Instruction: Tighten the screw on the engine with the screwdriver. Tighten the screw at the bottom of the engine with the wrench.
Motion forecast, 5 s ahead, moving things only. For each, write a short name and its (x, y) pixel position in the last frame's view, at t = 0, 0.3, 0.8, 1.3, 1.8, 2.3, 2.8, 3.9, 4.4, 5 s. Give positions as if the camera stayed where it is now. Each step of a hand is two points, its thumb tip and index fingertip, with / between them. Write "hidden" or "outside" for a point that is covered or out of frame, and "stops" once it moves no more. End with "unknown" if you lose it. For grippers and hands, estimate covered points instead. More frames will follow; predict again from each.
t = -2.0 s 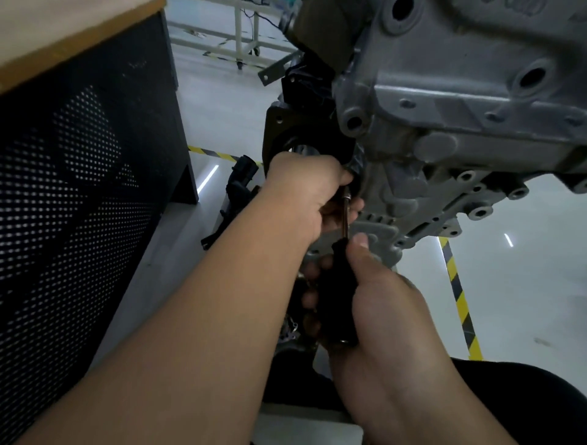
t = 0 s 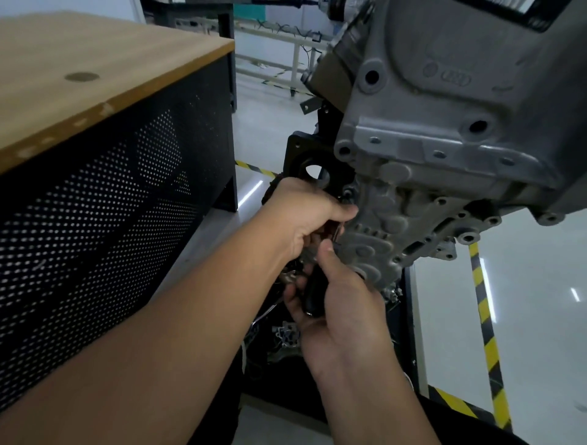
black-handled socket screwdriver: (321, 271) (320, 264) (324, 266) (324, 263) (318, 257) (315, 253) (314, 254) (347, 269) (339, 268) (324, 260)
red-handled ratchet wrench: hidden hidden hidden outside outside outside outside (323, 239) (308, 251) (415, 316)
left hand: (353, 214)/(343, 212) (343, 216)/(343, 218) (345, 216)/(345, 219) (344, 208)/(337, 208) (201, 95)/(197, 111) outside outside (262, 189)/(303, 217) (343, 248)/(369, 280) (337, 237)/(364, 267)
right hand: (321, 246)/(304, 253) (333, 245)/(297, 253) (333, 236)/(296, 244) (327, 223)/(302, 237) (331, 226)/(296, 242) (319, 223)/(295, 235) (342, 219)/(292, 231) (376, 230)/(345, 238) (366, 211)/(335, 216) (464, 231)/(441, 253)

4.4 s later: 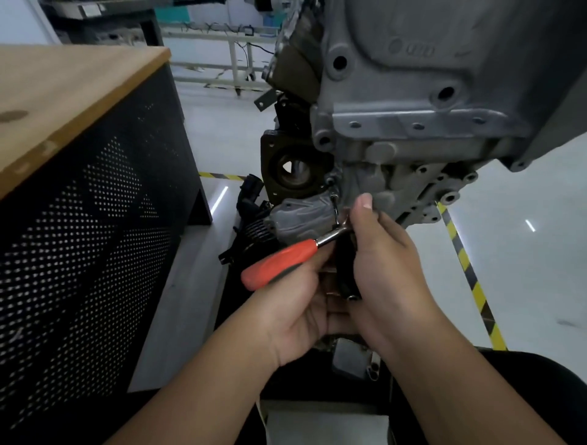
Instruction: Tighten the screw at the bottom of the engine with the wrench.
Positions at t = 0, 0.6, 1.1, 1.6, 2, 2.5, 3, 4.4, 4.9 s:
black-handled socket screwdriver: (344, 255) (327, 251) (336, 250) (335, 249) (341, 256) (329, 261) (337, 251) hidden hidden
red-handled ratchet wrench: (310, 246) (428, 281) (336, 317) (335, 307) (351, 312) (356, 319) (408, 293) hidden hidden
left hand: (343, 235)/(373, 259) (335, 225)/(367, 248) (346, 217)/(357, 238) (347, 218)/(356, 238) (359, 226)/(364, 244) (349, 233)/(350, 248) (353, 222)/(358, 237) unknown
right hand: (358, 194)/(328, 206) (453, 193)/(438, 218) (321, 324)/(347, 313) (333, 314)/(347, 307) (351, 318)/(371, 314) (321, 320)/(357, 298) (385, 296)/(423, 284) unknown

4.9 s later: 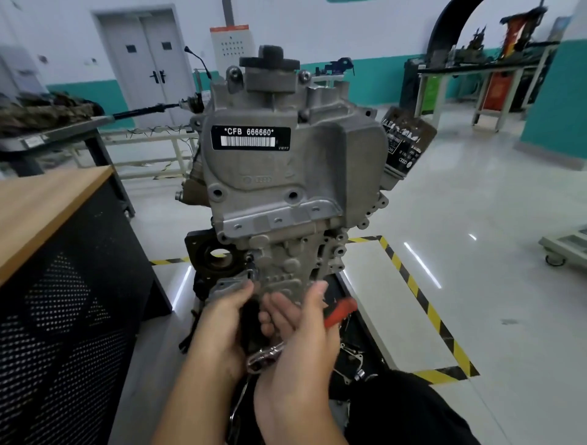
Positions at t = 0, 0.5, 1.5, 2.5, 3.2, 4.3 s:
black-handled socket screwdriver: hidden hidden (252, 313) (233, 329) (123, 397) (209, 339)

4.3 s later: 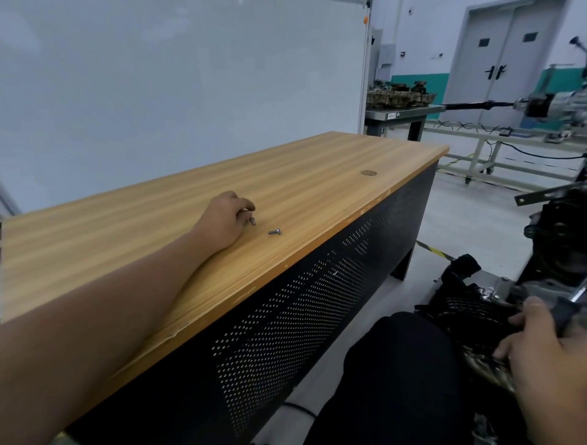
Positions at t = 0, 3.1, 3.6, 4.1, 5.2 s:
black-handled socket screwdriver: (564, 310) (553, 354) (553, 338) (553, 322) (550, 333)
small metal screw: (250, 218) hidden hidden (552, 278) (566, 280)
left hand: (245, 213)/(250, 210) (550, 285)/(553, 303) unknown

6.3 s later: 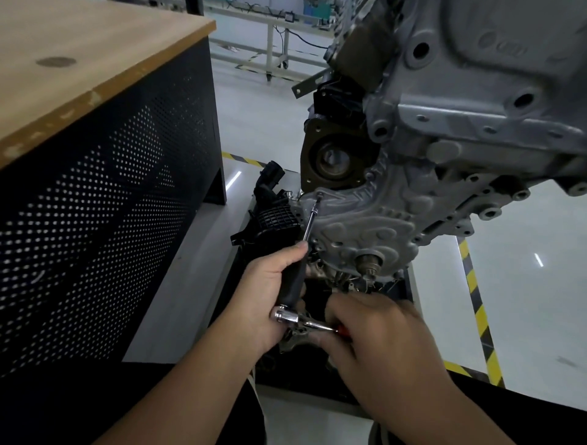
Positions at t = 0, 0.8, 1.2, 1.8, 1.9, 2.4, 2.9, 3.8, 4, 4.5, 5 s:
black-handled socket screwdriver: (297, 259) (305, 264) (308, 268) (323, 264) (326, 262) (317, 264) (326, 264) (324, 264) (323, 264) (315, 262) (309, 258)
red-handled ratchet wrench: (336, 329) (334, 336) (313, 331) (325, 331) (328, 327) (318, 324) (298, 337) (286, 332) (282, 332) (257, 323) (305, 322)
left hand: (311, 245)/(312, 265) (322, 252)/(315, 277) (328, 246)/(321, 272) (338, 236)/(336, 261) (344, 238)/(334, 263) (335, 238)/(332, 263) (319, 209)/(323, 229) (320, 204)/(310, 199) (317, 208)/(306, 205) (326, 217)/(310, 230) (323, 223)/(326, 248)
right hand: (309, 343)/(337, 333) (316, 335)/(325, 331) (305, 335)/(317, 320) (302, 303)/(324, 294) (314, 288)/(338, 282) (292, 311)/(313, 289) (314, 282)/(307, 290) (308, 284)/(323, 289) (314, 281)/(319, 288) (308, 282)/(296, 298) (271, 318)/(315, 260)

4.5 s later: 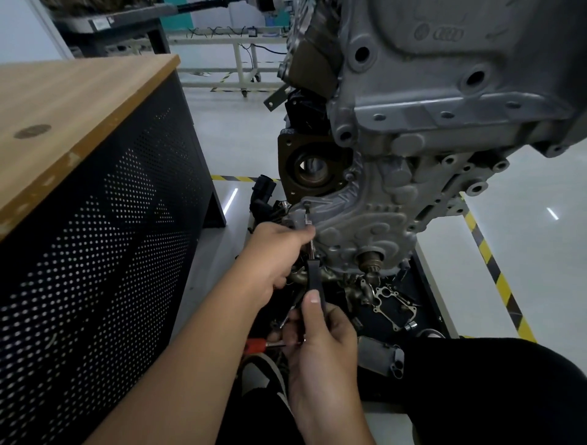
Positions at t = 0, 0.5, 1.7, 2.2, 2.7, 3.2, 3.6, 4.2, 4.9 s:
black-handled socket screwdriver: (314, 273) (305, 270) (310, 272) (307, 269) (290, 266) (303, 267) (298, 276) (302, 270) (304, 274)
red-handled ratchet wrench: (268, 345) (312, 337) (311, 346) (304, 353) (321, 430) (300, 379) (303, 389) (296, 384) (304, 396)
left hand: (315, 225)/(302, 242) (313, 232)/(319, 257) (312, 231)/(315, 253) (310, 228)/(315, 251) (312, 228)/(302, 250) (303, 244)/(324, 270) (318, 246)/(313, 268) (313, 248)/(323, 278) (319, 254)/(305, 279)
right hand: (310, 294)/(302, 312) (277, 340)/(309, 273) (301, 342)/(314, 318) (299, 343)/(305, 317) (292, 309)/(300, 328) (301, 291)/(287, 325) (299, 287)/(299, 331) (304, 290)/(283, 321) (298, 294)/(296, 313)

